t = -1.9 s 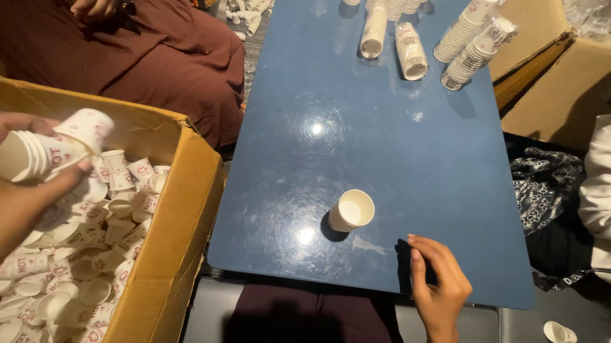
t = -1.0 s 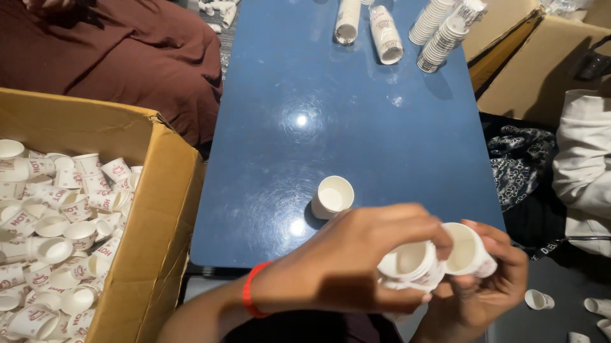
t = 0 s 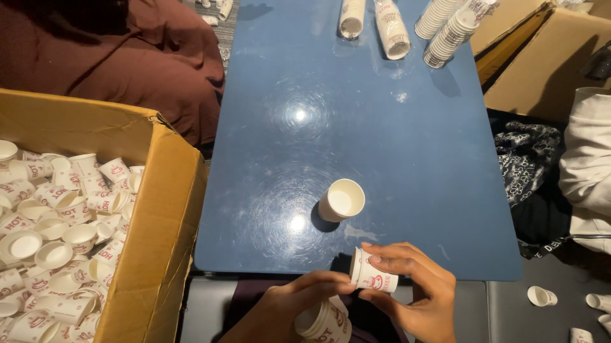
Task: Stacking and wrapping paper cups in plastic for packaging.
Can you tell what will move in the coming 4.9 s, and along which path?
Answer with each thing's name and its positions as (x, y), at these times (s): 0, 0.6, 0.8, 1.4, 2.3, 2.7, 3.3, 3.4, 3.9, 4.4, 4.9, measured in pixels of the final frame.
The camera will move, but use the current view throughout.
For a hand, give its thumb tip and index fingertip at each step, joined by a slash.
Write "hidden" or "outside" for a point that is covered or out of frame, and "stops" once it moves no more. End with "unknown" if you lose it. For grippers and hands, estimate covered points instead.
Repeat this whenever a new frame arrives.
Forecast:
bunch of white paper cups: (323, 319) (270, 241) (276, 224) (278, 226) (273, 224) (278, 235) (288, 272) (287, 273) (287, 243) (274, 255) (268, 241)
white paper cup with red print: (374, 272) (431, 224) (423, 209) hidden hidden hidden hidden hidden hidden hidden hidden
white paper cup with red print: hidden hidden hidden hidden (372, 200) (342, 192) hidden hidden hidden hidden hidden
white paper cup with red print: hidden hidden hidden hidden hidden hidden (325, 253) (326, 256) (358, 180) hidden hidden
white paper cup with red print: hidden hidden hidden hidden hidden hidden hidden hidden hidden (301, 253) (328, 257)
left hand: (336, 339)/(346, 288) (280, 271)/(271, 204) (281, 238)/(265, 183) (279, 243)/(264, 187) (278, 245)/(264, 194) (279, 258)/(272, 205) (288, 300)/(299, 251) (288, 302)/(301, 254) (287, 256)/(287, 221) (267, 257)/(274, 224) (256, 238)/(270, 210)
right hand: (358, 291)/(372, 260) (448, 240)/(470, 203) (424, 227)/(439, 213) (348, 240)/(355, 230) (367, 219)/(369, 207) (344, 226)/(353, 205) (321, 276)/(311, 250) (327, 279)/(312, 254) (370, 205)/(357, 186) (310, 263)/(309, 238) (342, 280)/(357, 270)

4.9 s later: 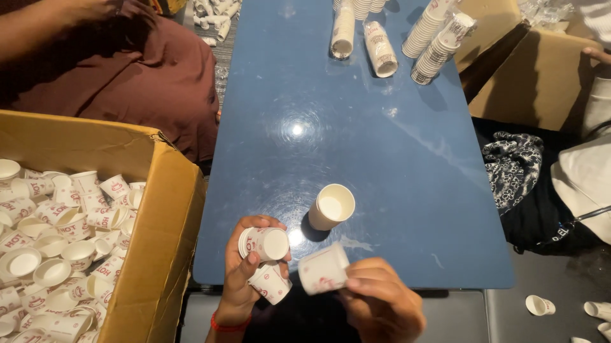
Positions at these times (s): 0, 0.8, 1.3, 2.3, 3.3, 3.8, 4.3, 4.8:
tall stack of paper cups: (331, 207) (331, 207) (331, 207) (331, 207) (331, 207) (331, 207) (331, 207) (330, 219)
bunch of white paper cups: (265, 255) (296, 264) (291, 275) (287, 264) (285, 261) (286, 264) (284, 287) hidden
white paper cup with red print: hidden hidden hidden hidden (378, 215) (332, 204) hidden hidden
white paper cup with red print: hidden hidden hidden hidden hidden (285, 257) (351, 195) hidden
left hand: (254, 253)/(267, 224) (314, 277)/(292, 214) (299, 300)/(304, 251) (294, 278)/(297, 232) (290, 274)/(298, 229) (290, 278)/(300, 234) (282, 259)/(299, 235) (238, 255)/(190, 226)
right hand: (339, 291)/(353, 281) (309, 293)/(287, 272) (311, 297)/(308, 289) (365, 210)/(353, 200) (381, 230)/(387, 231) (334, 257)/(335, 251) (372, 207)/(368, 202) (364, 197)/(357, 201)

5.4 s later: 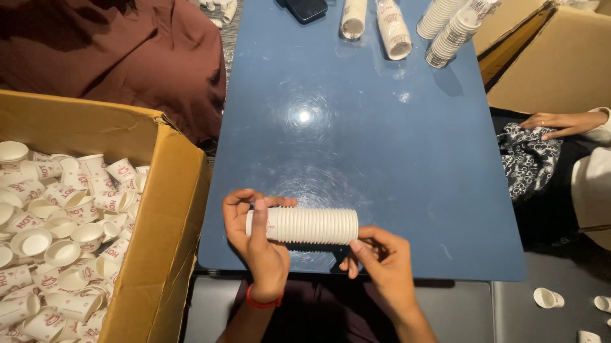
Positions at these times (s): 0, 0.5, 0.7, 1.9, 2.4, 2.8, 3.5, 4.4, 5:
tall stack of paper cups: (303, 226) (296, 216) (295, 216) (296, 211) (298, 214) (299, 214) (288, 222) (378, 281) (359, 268)
clear plastic sleeve: hidden hidden hidden hidden hidden hidden (328, 162) (325, 170) (333, 183)
left hand: (263, 201)/(251, 189) (264, 213)/(297, 183) (264, 216)/(293, 182) (277, 206)/(298, 179) (278, 211)/(301, 184) (280, 209)/(303, 183) (276, 226)/(291, 195) (335, 209)/(338, 193) (339, 235)/(360, 213)
right hand: (352, 243)/(345, 239) (317, 263)/(322, 259) (322, 264)/(328, 259) unknown

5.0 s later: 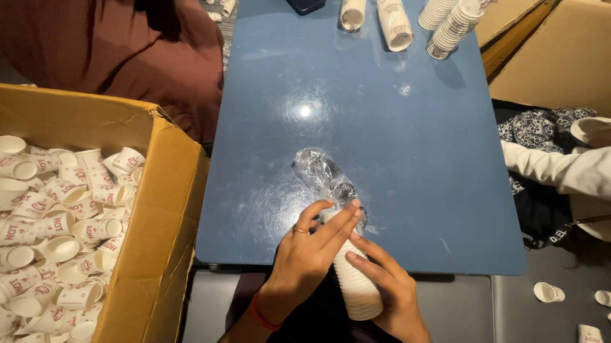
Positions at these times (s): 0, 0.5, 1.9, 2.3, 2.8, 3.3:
tall stack of paper cups: (353, 267) (351, 259) (356, 254) (364, 227) (361, 215) (345, 232)
clear plastic sleeve: (327, 181) (298, 204) (354, 190) (358, 216) (362, 219) (347, 233)
left hand: (333, 234)/(354, 212) (351, 252)/(364, 234) (336, 258)/(334, 257) (357, 290)/(354, 286) (355, 284)/(358, 273) (356, 246)/(343, 233)
right hand: (341, 304)/(346, 257) (347, 277)/(363, 249) (348, 272)/(377, 251) (361, 254)/(391, 258) (377, 248)/(397, 253) (408, 298)/(424, 290)

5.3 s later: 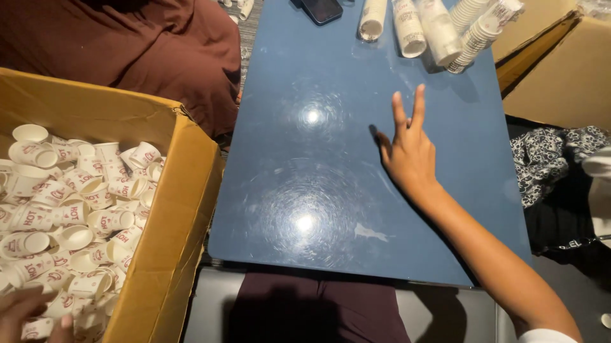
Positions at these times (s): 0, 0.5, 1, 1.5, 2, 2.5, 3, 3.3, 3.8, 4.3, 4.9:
bunch of white paper cups: hidden hidden hidden (62, 164) (434, 185) (304, 208) (313, 239) (304, 237) (307, 236) (303, 217) (305, 219)
white paper cup with red print: hidden hidden hidden hidden hidden (327, 211) (341, 250) (394, 226) (380, 212) hidden hidden
white paper cup with red print: hidden hidden hidden hidden hidden hidden hidden hidden (315, 253) (383, 236) (378, 209)
left hand: (86, 324)/(66, 299) (139, 257)/(135, 228) (130, 262)/(126, 244) (112, 163)/(89, 132) (452, 195)/(451, 159) (306, 197)/(300, 177) (315, 228)/(311, 204) (318, 227)/(309, 206) (320, 224)/(309, 206) (309, 212)/(309, 200) (299, 214)/(305, 202)
right hand: (381, 135)/(407, 89) (377, 232)/(378, 201) (376, 234)/(376, 211) (373, 237)/(373, 213) (428, 211)/(446, 201) (389, 221)/(392, 203) (362, 251)/(351, 231) (399, 247)/(412, 230) (372, 240)/(369, 224) (378, 252)/(375, 241) (362, 250)/(369, 237)

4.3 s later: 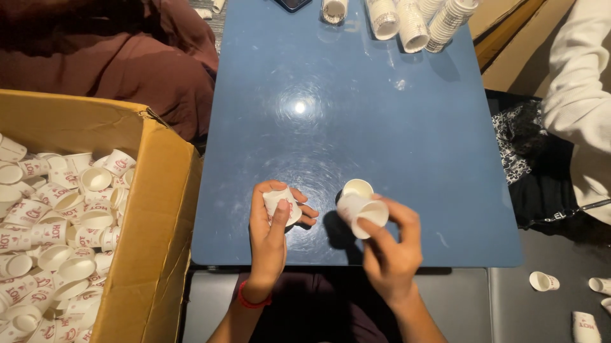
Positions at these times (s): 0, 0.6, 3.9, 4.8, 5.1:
bunch of white paper cups: hidden hidden (224, 297) (311, 216) (316, 221)
white paper cup with red print: (363, 215) (357, 189) hidden hidden hidden
left hand: (287, 200)/(287, 188) (276, 203)/(283, 190) (224, 336)/(217, 321) (308, 229)/(312, 221) (323, 241)/(324, 226)
right hand: (361, 232)/(356, 221) (345, 231)/(350, 218) (335, 279)/(338, 264) (350, 247)/(349, 230) (340, 259)/(337, 237)

